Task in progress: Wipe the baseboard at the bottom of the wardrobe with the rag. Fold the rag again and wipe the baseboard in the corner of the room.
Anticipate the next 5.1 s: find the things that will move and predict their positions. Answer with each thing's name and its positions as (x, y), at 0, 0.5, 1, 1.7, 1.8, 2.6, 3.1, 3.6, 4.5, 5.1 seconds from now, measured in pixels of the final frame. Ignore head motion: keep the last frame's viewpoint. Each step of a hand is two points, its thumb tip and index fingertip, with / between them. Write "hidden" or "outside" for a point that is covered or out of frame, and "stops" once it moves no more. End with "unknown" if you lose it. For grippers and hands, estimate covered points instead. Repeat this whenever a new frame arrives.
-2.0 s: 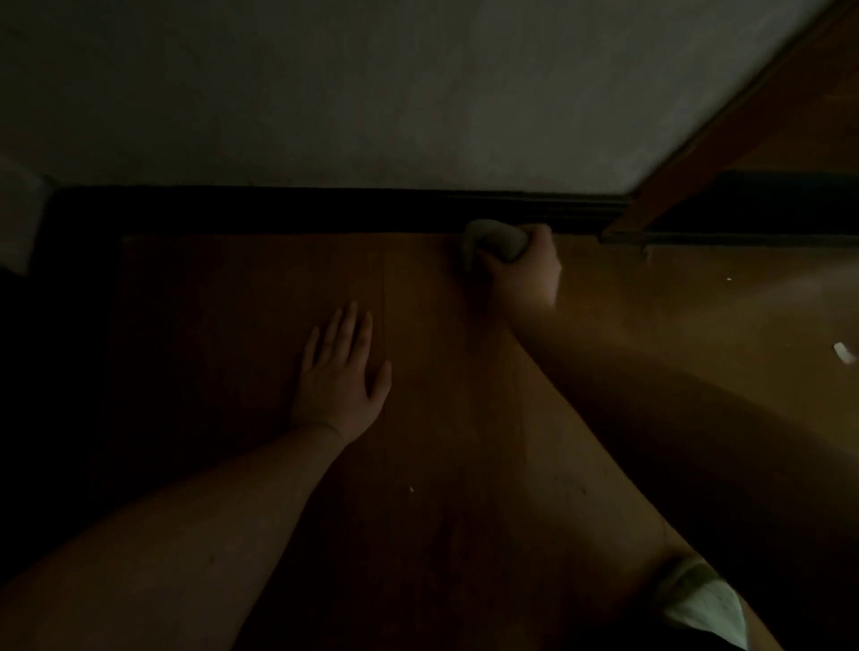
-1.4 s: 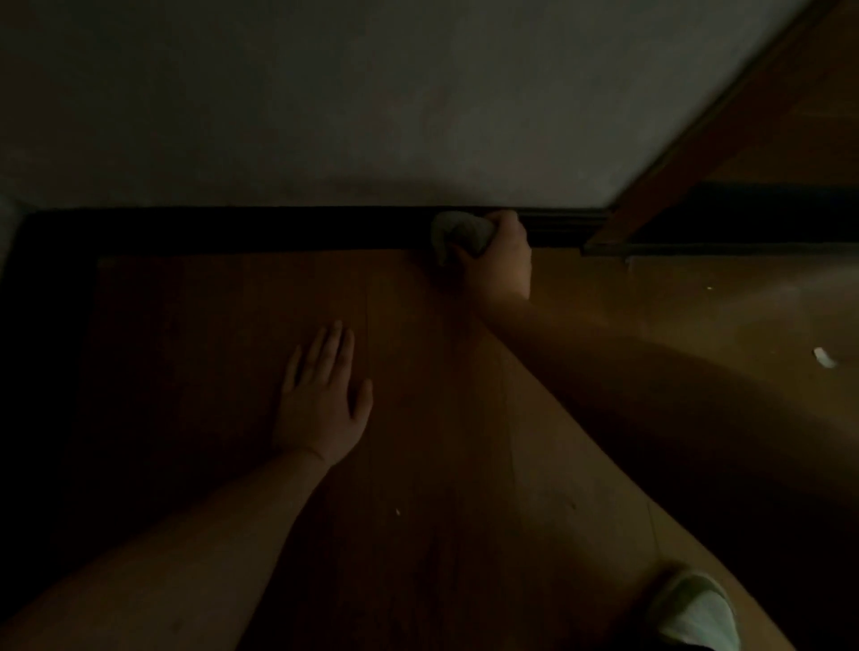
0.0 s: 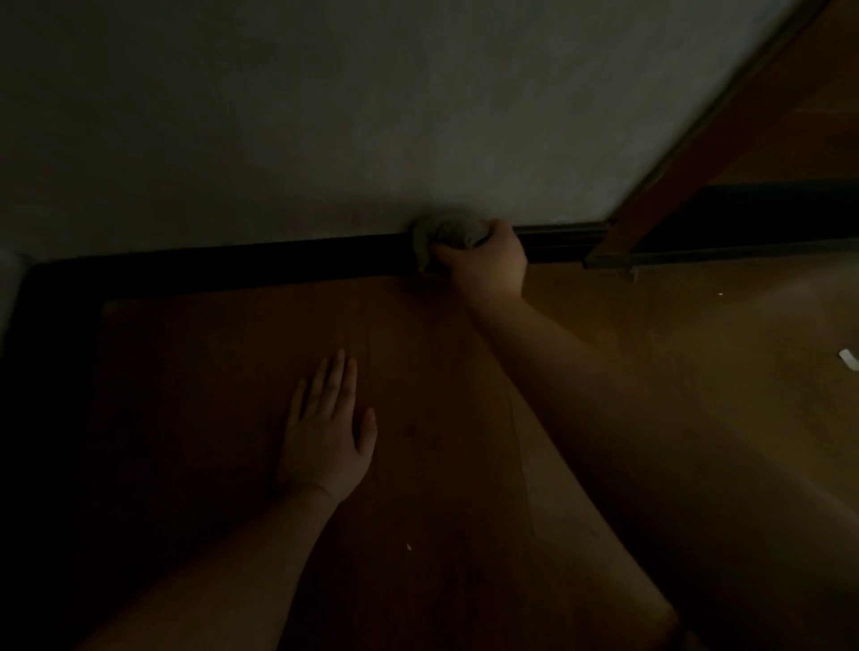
gray textured rag: (450, 235) (628, 233) (509, 288) (536, 270) (556, 268) (653, 447) hidden hidden hidden hidden
left hand: (369, 406)/(347, 360) (368, 406)/(345, 360) (367, 407)/(345, 361) (369, 405)/(347, 362) (367, 404)/(347, 362) (381, 470)/(366, 386) unknown
right hand: (436, 244)/(468, 232) (612, 242)/(647, 230) (501, 293)/(524, 277) (535, 271)/(554, 257) (556, 274)/(576, 259) (616, 465)/(673, 429) unknown

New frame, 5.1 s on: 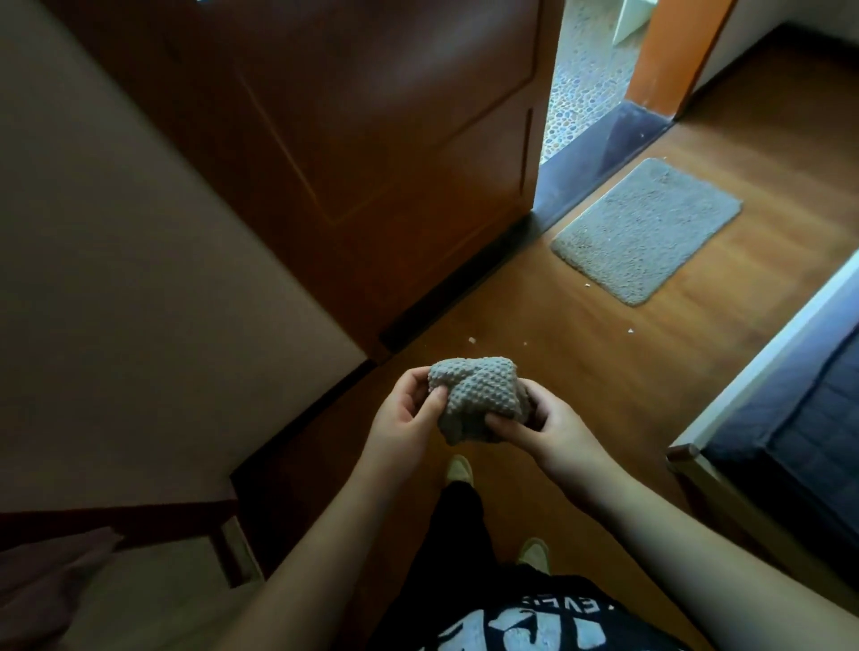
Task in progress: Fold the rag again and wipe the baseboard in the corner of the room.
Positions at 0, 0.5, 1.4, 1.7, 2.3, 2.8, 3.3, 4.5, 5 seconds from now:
gray textured rag: (476, 395) (497, 297) (788, 154) (749, 121) (781, 25) outside outside outside outside
left hand: (441, 389)/(443, 373) (474, 272)/(481, 269) (804, 141)/(781, 123) (754, 100)/(748, 84) (740, 6)/outside outside outside outside outside
right hand: (487, 419)/(488, 382) (514, 300)/(518, 298) (813, 140)/(792, 140) (770, 110)/(758, 117) (831, 1)/(798, 42) outside outside outside outside

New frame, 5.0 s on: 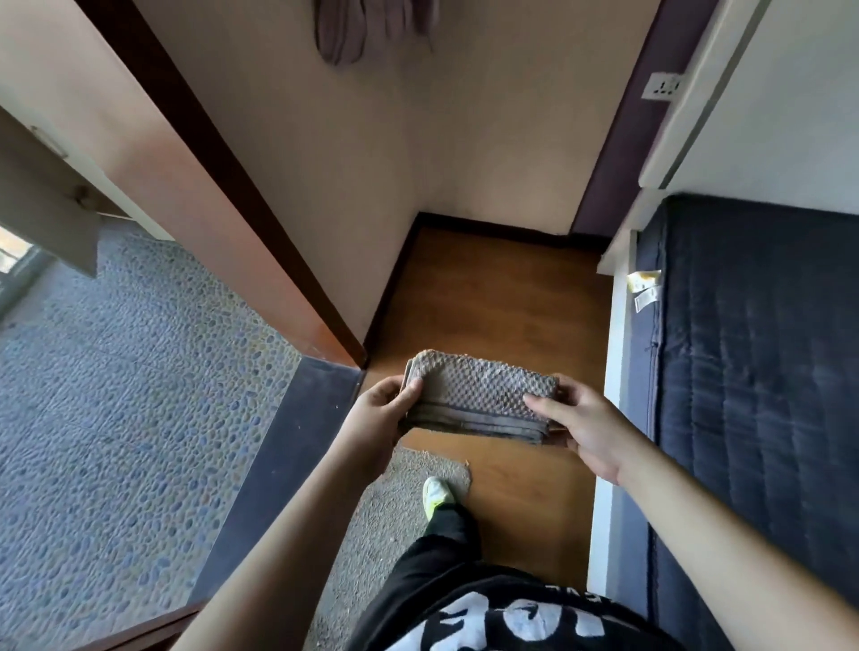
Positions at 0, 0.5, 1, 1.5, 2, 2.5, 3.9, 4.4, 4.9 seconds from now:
gray textured rag: (479, 396) (476, 284) (532, 191) (535, 180) (505, 144) (460, 95) (485, 55) (476, 50) (472, 50)
left hand: (423, 382)/(429, 388) (429, 267)/(427, 274) (504, 181)/(502, 172) (511, 169)/(509, 154) (484, 110)/(473, 115) (440, 73)/(441, 66) (459, 33)/(461, 64) (454, 47)/(445, 37) (442, 60)/(457, 40)
right hand: (522, 400)/(522, 392) (513, 289)/(512, 272) (562, 218)/(553, 172) (558, 169)/(535, 175) (511, 149)/(504, 139) (479, 78)/(466, 87) (483, 36)/(473, 36) (480, 36)/(463, 32) (477, 51)/(481, 23)

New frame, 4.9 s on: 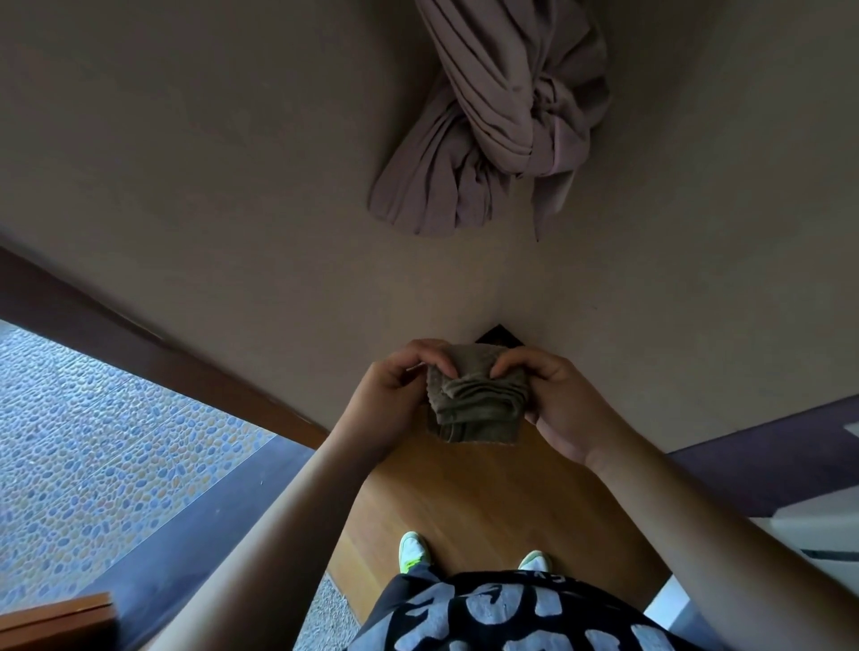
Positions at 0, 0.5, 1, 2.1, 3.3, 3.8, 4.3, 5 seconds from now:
gray textured rag: (476, 393) (472, 391) (472, 387) (443, 398) (442, 375) (466, 369) (475, 425) (571, 419)
left hand: (433, 372)/(454, 376) (461, 391)/(455, 382) (462, 384)/(463, 366) (415, 406)/(422, 388) (445, 401)/(423, 357) (437, 403)/(449, 375) (466, 436)/(452, 383) (545, 408)/(527, 399)
right hand: (502, 376)/(494, 383) (493, 383)/(484, 355) (490, 375)/(478, 368) (469, 409)/(453, 382) (469, 376)/(473, 359) (467, 381)/(465, 354) (491, 441)/(479, 409) (560, 438)/(558, 431)

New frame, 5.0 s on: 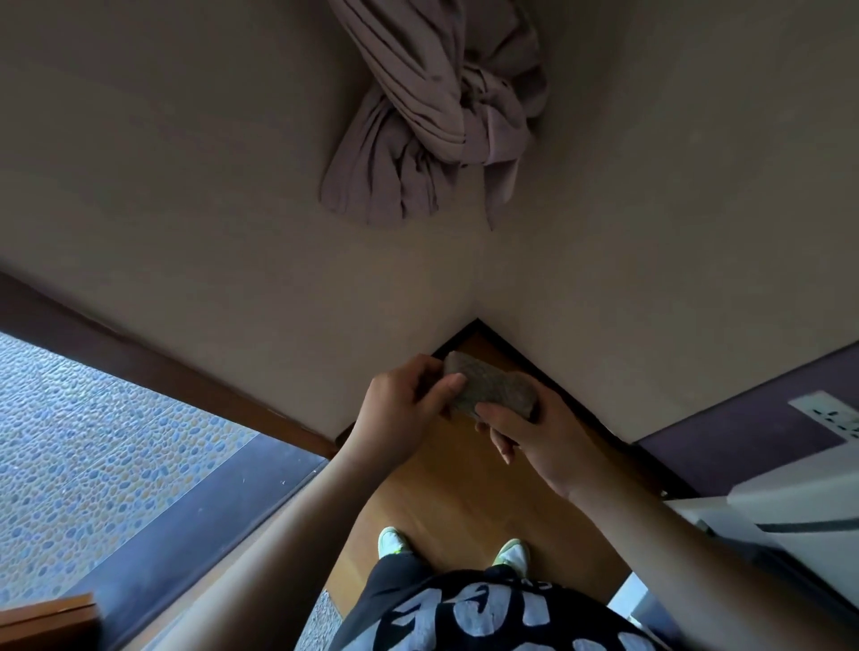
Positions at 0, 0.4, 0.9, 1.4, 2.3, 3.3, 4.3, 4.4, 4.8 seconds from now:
gray textured rag: (489, 389) (441, 389) (417, 333) (440, 309) (462, 357) (476, 337) (469, 342) (465, 345) (421, 384)
left hand: (458, 378)/(451, 373) (423, 391)/(418, 373) (393, 333)/(397, 329) (425, 308)/(419, 301) (436, 395)/(421, 373) (458, 436)/(427, 407) (450, 434)/(417, 426) stops
right hand: (475, 407)/(480, 403) (433, 411)/(437, 392) (406, 342)/(418, 337) (439, 320)/(437, 306) (458, 363)/(463, 354) (475, 341)/(484, 331) (467, 348)/(477, 336) (462, 352)/(472, 341) (422, 390)/(423, 376)

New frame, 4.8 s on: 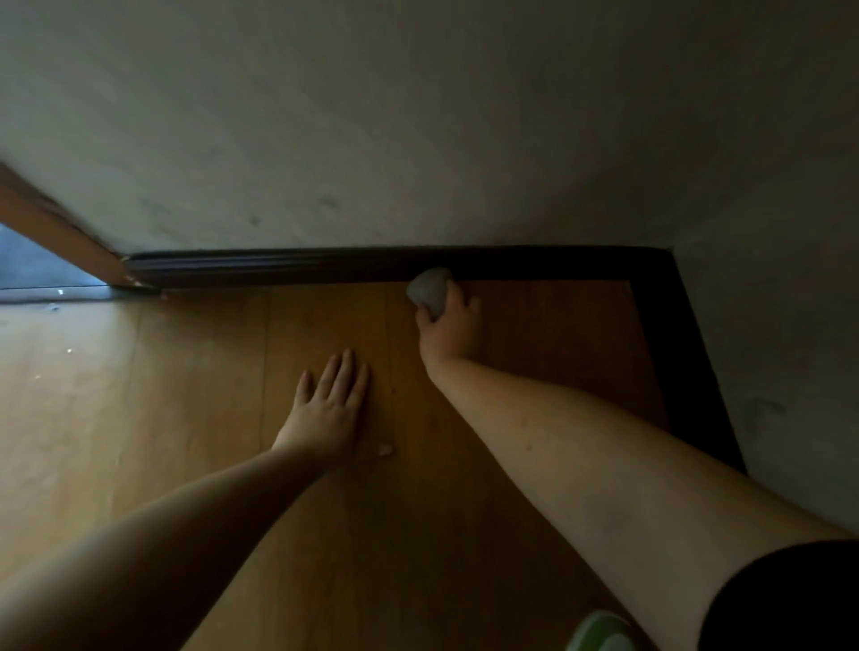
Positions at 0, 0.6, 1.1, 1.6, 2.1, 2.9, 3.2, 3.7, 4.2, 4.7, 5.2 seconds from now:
gray textured rag: (431, 290) (443, 287) (379, 289) (417, 292) (243, 289) (329, 292) (321, 289) (255, 290) (189, 290) (114, 289) (239, 293)
left hand: (395, 442)/(362, 358) (323, 452)/(285, 356) (320, 452)/(279, 365) (302, 447)/(253, 354) (218, 491)/(197, 390) (230, 482)/(180, 369) (231, 476)/(186, 381) unknown
right hand: (424, 305)/(450, 280) (424, 298)/(457, 287) (376, 299)/(398, 274) (408, 305)/(442, 293) (241, 299)/(275, 278) (314, 303)/(351, 287) (301, 303)/(345, 290) unknown

